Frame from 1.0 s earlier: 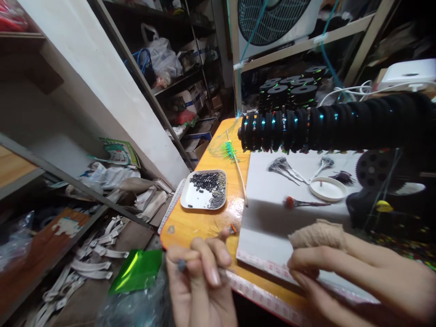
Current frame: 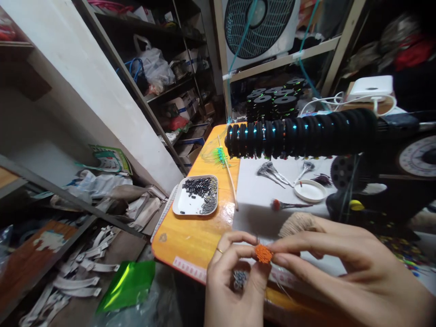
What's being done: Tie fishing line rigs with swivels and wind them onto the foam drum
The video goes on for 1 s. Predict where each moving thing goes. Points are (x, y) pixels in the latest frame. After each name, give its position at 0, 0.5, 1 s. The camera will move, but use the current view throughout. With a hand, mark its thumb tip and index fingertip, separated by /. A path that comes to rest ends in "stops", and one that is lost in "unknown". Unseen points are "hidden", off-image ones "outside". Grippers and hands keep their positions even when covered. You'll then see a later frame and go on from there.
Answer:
bundle of gray-tipped fishing line pieces: (239, 278) (230, 286) (224, 284)
bundle of orange-tipped fishing line pieces: (263, 254) (249, 261) (243, 261)
left hand: (262, 254)/(266, 261) (263, 256)/(258, 265) (258, 266)/(263, 260)
right hand: (277, 255)/(270, 261) (280, 269)/(277, 274) (276, 281)/(266, 270)

